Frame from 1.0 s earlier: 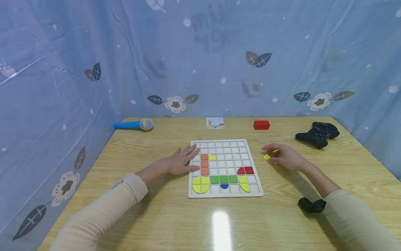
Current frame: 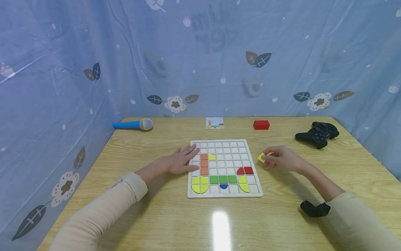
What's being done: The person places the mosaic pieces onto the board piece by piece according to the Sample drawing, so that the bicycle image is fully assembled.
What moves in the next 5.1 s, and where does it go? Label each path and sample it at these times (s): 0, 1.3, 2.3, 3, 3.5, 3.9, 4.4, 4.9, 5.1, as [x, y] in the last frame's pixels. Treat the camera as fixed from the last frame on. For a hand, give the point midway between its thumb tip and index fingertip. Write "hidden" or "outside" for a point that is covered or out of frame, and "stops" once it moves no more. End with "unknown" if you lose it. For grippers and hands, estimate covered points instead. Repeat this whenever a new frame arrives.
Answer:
yellow quarter-circle mosaic piece: [261, 158] [253, 180] stops
right hand: [264, 159] [254, 180] [253, 178] [254, 176] [267, 168] [280, 157] [284, 148] [275, 150] [275, 150]

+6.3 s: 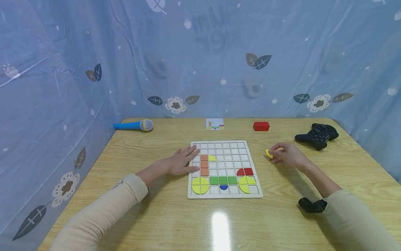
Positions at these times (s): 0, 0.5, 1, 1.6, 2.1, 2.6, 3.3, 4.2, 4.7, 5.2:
yellow quarter-circle mosaic piece: [269, 153] [263, 160] [258, 168] [255, 188] stops
right hand: [271, 153] [266, 162] [261, 169] [258, 187] [256, 186] [254, 184] [253, 186] [255, 186] [255, 184] [255, 182]

